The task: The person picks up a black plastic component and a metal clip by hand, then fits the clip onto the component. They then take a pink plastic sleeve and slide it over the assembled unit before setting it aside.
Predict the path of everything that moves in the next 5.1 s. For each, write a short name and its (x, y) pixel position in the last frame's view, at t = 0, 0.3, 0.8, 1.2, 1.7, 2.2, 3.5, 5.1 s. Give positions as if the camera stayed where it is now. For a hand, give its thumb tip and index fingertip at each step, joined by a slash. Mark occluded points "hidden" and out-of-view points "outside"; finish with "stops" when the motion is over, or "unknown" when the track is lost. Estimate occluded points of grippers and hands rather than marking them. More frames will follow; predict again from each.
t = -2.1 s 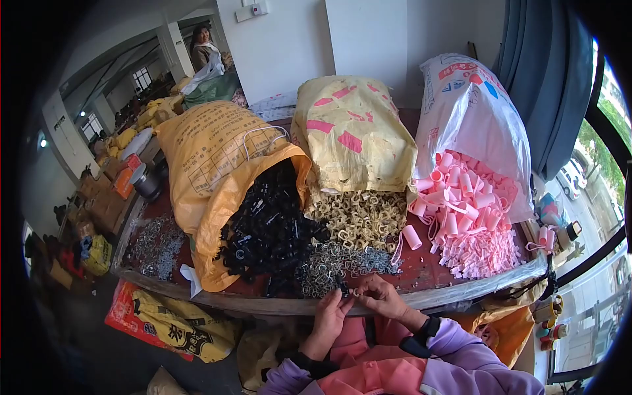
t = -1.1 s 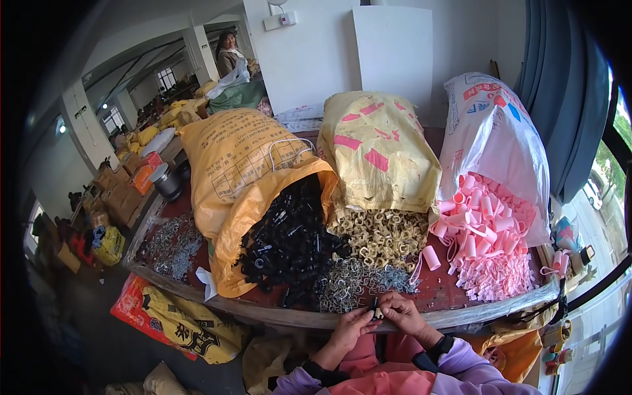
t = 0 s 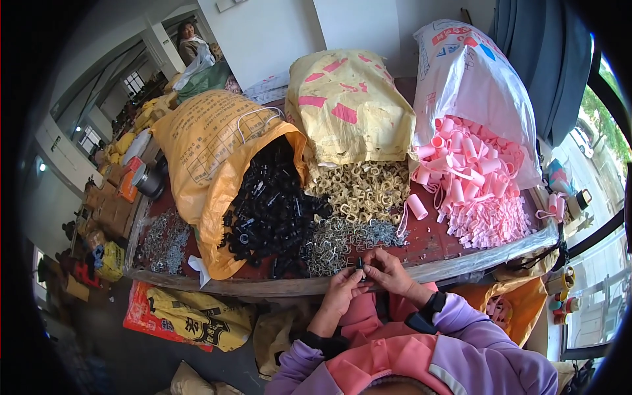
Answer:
black plastic component: (360, 268) (360, 271) (322, 211) (314, 268) (320, 274) (319, 270) (321, 273) hidden
beige clip: (362, 275) (360, 277) (330, 219) (316, 270) hidden hidden hidden hidden
left hand: (358, 272)/(362, 269) (355, 274)/(361, 271) (322, 223)/(313, 204) (312, 268)/(298, 252) (327, 275)/(311, 259) (325, 272)/(314, 261) (327, 273)/(319, 263) unknown

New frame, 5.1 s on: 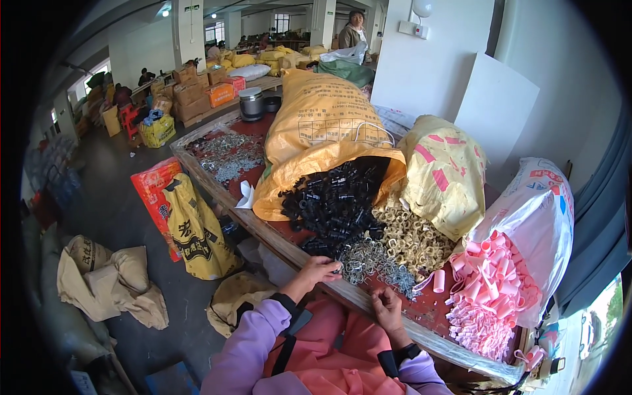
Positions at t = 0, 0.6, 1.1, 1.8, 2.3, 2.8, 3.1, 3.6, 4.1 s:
black plastic component: hidden (336, 269) (338, 267) (338, 270) (331, 269) (335, 269) (335, 270) (333, 257) (336, 254)
right hand: (374, 295)/(375, 296) (368, 298)/(372, 298) (367, 296)/(371, 295) (363, 302)/(370, 298) (356, 305)/(364, 301) (360, 308)/(366, 305) stops

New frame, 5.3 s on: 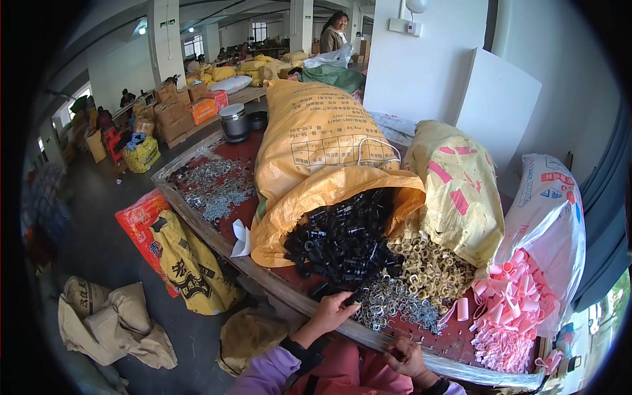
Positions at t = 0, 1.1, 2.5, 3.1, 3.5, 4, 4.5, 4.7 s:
left hand: (358, 306)/(354, 295) (354, 303)/(351, 293) (352, 305)/(350, 305) (355, 304)/(349, 307) (361, 311)/(351, 306) (358, 314)/(349, 309) stops

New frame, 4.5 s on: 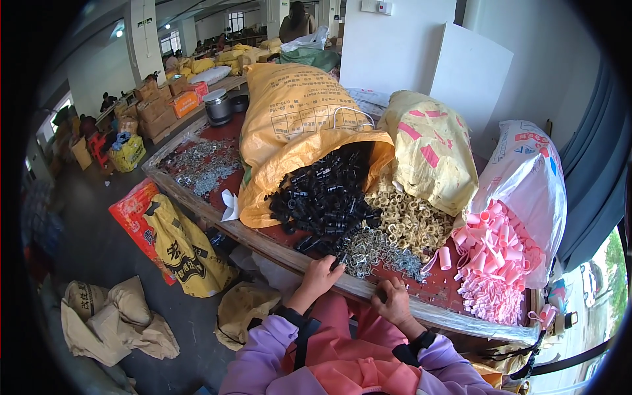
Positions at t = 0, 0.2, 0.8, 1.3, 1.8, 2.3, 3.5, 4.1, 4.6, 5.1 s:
black plastic component: (337, 262) (335, 261) (335, 257) (338, 259) (308, 266) (314, 301) (243, 318) (230, 313) (164, 314) (181, 320)
beige clip: hidden hidden hidden hidden (308, 271) (314, 305) (245, 320) (231, 313) (165, 314) (182, 321)
left hand: (343, 265)/(333, 265) (342, 264)/(333, 263) (343, 261)/(332, 263) (346, 264)/(337, 262) (305, 270)/(310, 272) (309, 300)/(314, 299) (240, 317)/(244, 317) (228, 313)/(231, 314) (163, 313)/(162, 316) (178, 320)/(176, 323)
right hand: (378, 295)/(381, 289) (378, 295)/(381, 287) (378, 293)/(381, 286) (379, 296)/(383, 289) (380, 286)/(383, 279) (416, 298)/(419, 291) (434, 282)/(434, 275) (438, 280)/(438, 274) (429, 283)/(429, 274) (429, 283)/(429, 274)

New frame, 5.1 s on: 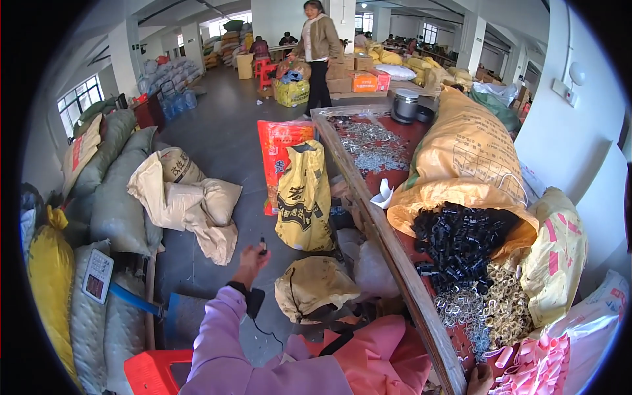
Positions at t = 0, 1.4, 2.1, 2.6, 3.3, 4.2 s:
black plastic component: (263, 247) (407, 277) (531, 371) (441, 377) (409, 326) (316, 280)
beige clip: (263, 248) (400, 282) (421, 334) (438, 383) (406, 327) (317, 281)
left hand: (261, 245)/(254, 245) (403, 275)/(408, 272) (465, 365)/(477, 347) (438, 388)/(440, 374) (406, 323)/(409, 327) (317, 278)/(320, 281)

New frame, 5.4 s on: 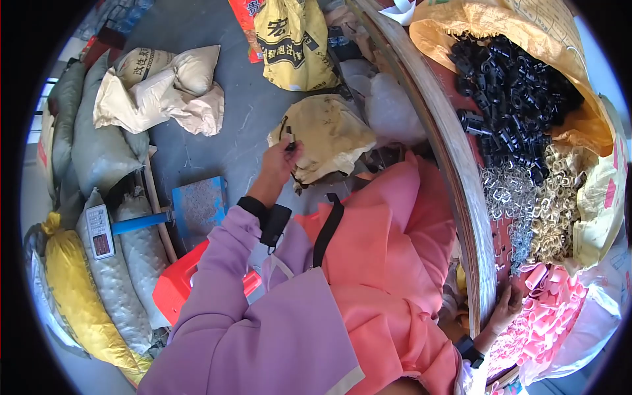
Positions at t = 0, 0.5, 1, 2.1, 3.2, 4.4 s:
black plastic component: (289, 139) (306, 144) (359, 143) (494, 217) (504, 254) (502, 265)
beige clip: (289, 139) (306, 144) (360, 136) (489, 221) (499, 257) (499, 264)
left hand: (290, 137)/(296, 139) (309, 143)/(306, 144) (356, 131)/(363, 136) (493, 213)/(492, 217) (504, 255)/(502, 251) (505, 261)/(500, 258)
right hand: (511, 287)/(509, 288) (510, 286)/(515, 281) (510, 287)/(515, 283) (506, 304)/(510, 302) (519, 298)/(524, 293) (527, 283)/(536, 281)

